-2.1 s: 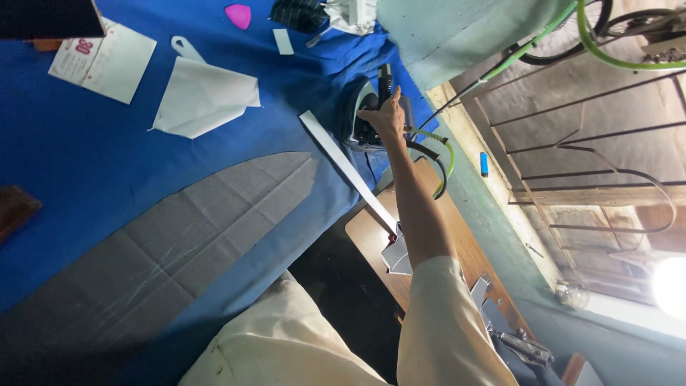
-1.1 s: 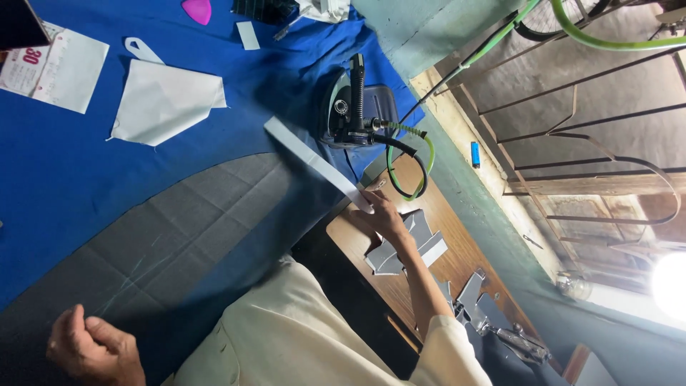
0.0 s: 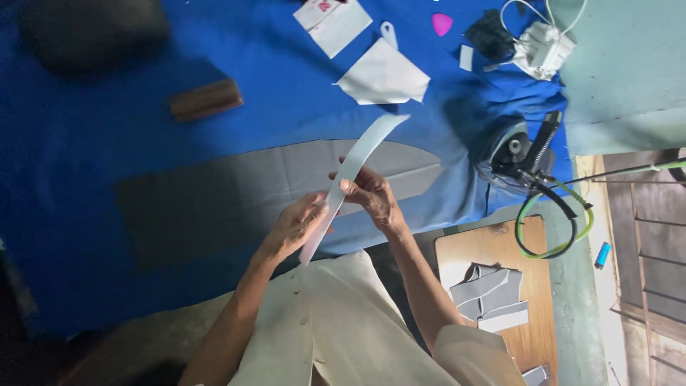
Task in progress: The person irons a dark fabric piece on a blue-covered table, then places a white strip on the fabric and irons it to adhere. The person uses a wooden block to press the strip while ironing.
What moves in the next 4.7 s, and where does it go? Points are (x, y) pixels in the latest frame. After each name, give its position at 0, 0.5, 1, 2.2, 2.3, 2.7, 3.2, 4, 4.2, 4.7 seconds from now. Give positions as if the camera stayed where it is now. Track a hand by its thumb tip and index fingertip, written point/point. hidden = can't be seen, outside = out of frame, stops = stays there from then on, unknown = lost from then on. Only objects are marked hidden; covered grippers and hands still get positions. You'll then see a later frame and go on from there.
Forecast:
white strip with square ends: (345, 177) (282, 184) (265, 207) (285, 190) (285, 195) (316, 178) (321, 161) (193, 187) (188, 190) (67, 360)
white strip with rounded ends: (345, 177) (283, 184) (268, 207) (241, 159) (239, 166) (254, 209) (235, 225) (4, 167) stops
left hand: (332, 205)/(333, 199) (256, 231)/(246, 212) (221, 261)/(232, 249) outside (75, 158)/(82, 152) (246, 219)/(239, 216) (204, 241)/(192, 268) (157, 184)/(187, 170) (136, 209)/(170, 182) (16, 313)/(30, 311)
right hand: (339, 184)/(340, 160) (254, 207)/(256, 199) (250, 219)/(261, 191) (307, 185)/(304, 188) (301, 187)/(300, 187) (331, 166)/(328, 169) (336, 142)/(333, 147) (231, 208)/(218, 208) (224, 224)/(232, 231) (519, 154)/(527, 164)

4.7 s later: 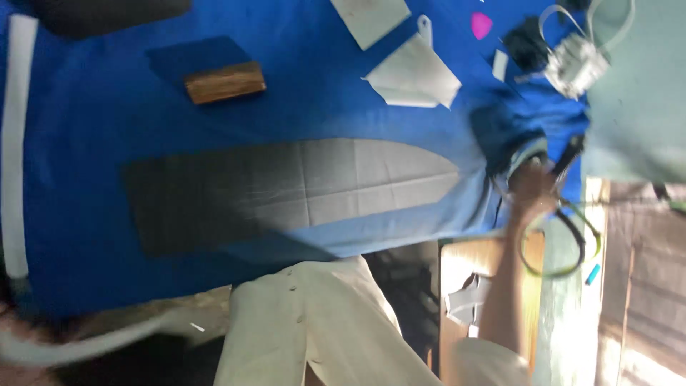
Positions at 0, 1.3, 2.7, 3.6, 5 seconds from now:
steam iron: (533, 166) (342, 202) (121, 230) (167, 223) (254, 207)
white strip with square ends: (70, 350) (157, 264) (41, 286) (62, 294) (90, 287)
left hand: (15, 302)/(30, 300) (141, 245)/(154, 260) (23, 280)/(52, 272) (44, 286)/(66, 279) (71, 280)/(87, 272)
right hand: (540, 176)/(547, 186) (340, 222)/(366, 209) (129, 259)/(172, 237) (187, 251)/(206, 235) (249, 240)/(285, 221)

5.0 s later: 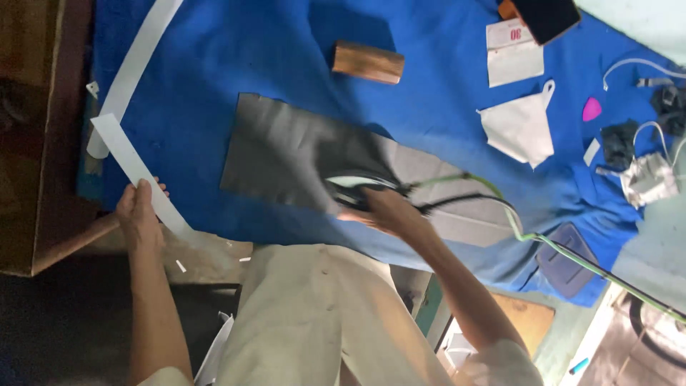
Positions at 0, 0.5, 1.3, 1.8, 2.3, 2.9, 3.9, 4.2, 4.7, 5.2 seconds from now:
steam iron: (364, 191) (400, 201) (376, 192) (377, 197) (387, 194) (432, 204) (369, 200) (280, 183) (249, 181) (264, 191)
white strip with square ends: (153, 193) (163, 194) (167, 199) (168, 202) (165, 197) (159, 198) (167, 199) (165, 189) (150, 184) (160, 77)
left hand: (143, 180)/(154, 177) (159, 185)/(169, 184) (158, 185)/(169, 185) (159, 185)/(169, 185) (158, 185)/(166, 185) (156, 185)/(164, 183) (157, 185)/(169, 188) (156, 182)/(169, 187) (147, 180)/(156, 183) (138, 82)/(136, 72)
right hand: (337, 217)/(369, 212) (380, 223)/(410, 217) (356, 216)/(390, 213) (357, 220)/(383, 213) (367, 217)/(402, 214) (419, 221)/(443, 221) (349, 233)/(372, 219) (251, 211)/(283, 201) (206, 213)/(242, 203) (233, 221)/(272, 209)

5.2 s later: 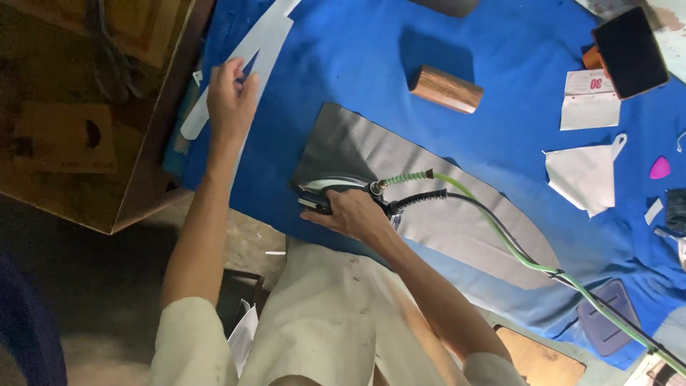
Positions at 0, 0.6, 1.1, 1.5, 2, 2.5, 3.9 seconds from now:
steam iron: (338, 194) (322, 173) (395, 218) (440, 214) (347, 130) (346, 121) (343, 129)
white strip with square ends: (260, 75) (242, 137) stops
left hand: (253, 78)/(250, 69) (233, 158)/(236, 152) (312, 165)/(292, 144) (326, 146)/(298, 118) (285, 149)/(279, 129) (266, 149)/(263, 130) (254, 170)/(253, 156)
right hand: (305, 217)/(342, 213) (288, 196)/(322, 194) (367, 250)/(392, 237) (421, 218)/(442, 225) (331, 155)/(346, 147) (314, 120)/(346, 134) (314, 120)/(345, 136)

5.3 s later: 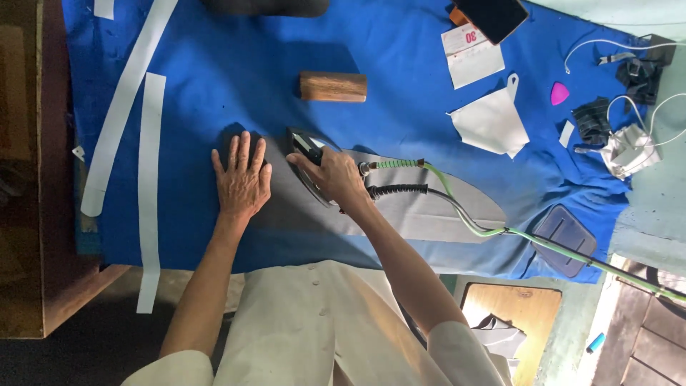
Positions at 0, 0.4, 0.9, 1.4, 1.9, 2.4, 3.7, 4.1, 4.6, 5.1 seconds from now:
steam iron: (317, 166) (335, 171) (354, 174) (330, 186) (409, 187) (402, 193) (467, 206) (473, 208) (447, 193) (426, 187)
left hand: (268, 164)/(265, 139) (269, 165)/(265, 140) (269, 164)/(266, 139) (277, 176)/(269, 153) (302, 178)/(295, 154) (302, 179)/(295, 154) (330, 179)/(328, 156) (334, 180)/(331, 157) (325, 178)/(322, 154) (283, 174)/(276, 154)
right hand: (290, 155)/(321, 171) (316, 153)/(338, 173) (340, 150)/(357, 174) (297, 192)/(322, 195) (396, 170)/(411, 187) (381, 194)/(402, 199) (463, 188)/(465, 207) (470, 200)/(468, 201) (428, 201)/(447, 200) (407, 207)/(428, 196)

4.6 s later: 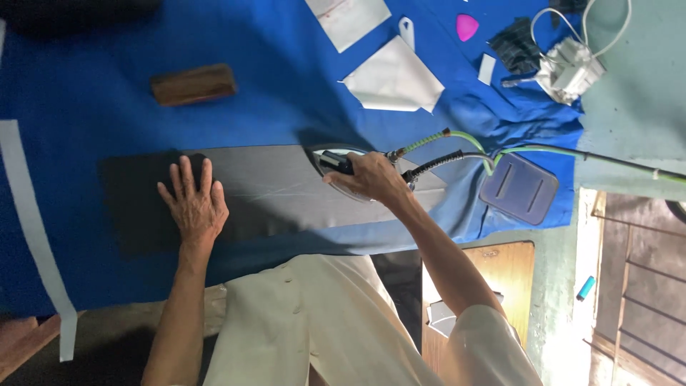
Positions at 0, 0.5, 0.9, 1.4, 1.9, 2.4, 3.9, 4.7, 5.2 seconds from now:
steam iron: (348, 169) (312, 169) (291, 160) (279, 171) (225, 170) (225, 169) (97, 169) (322, 193) (408, 186)
left hand: (216, 184)/(205, 160) (164, 192)/(150, 172) (145, 194)/(125, 177) (158, 221)/(139, 204) (141, 222)/(124, 207) (122, 227)/(107, 210) (92, 225)/(75, 206) (159, 203)/(131, 182) (164, 201)/(135, 182)
right hand: (327, 183)/(355, 176) (292, 196)/(322, 178) (278, 185)/(302, 169) (266, 200)/(288, 182) (213, 194)/(240, 176) (217, 191)/(243, 175) (69, 199)/(122, 185) (305, 189)/(330, 194) (400, 190)/(415, 183)

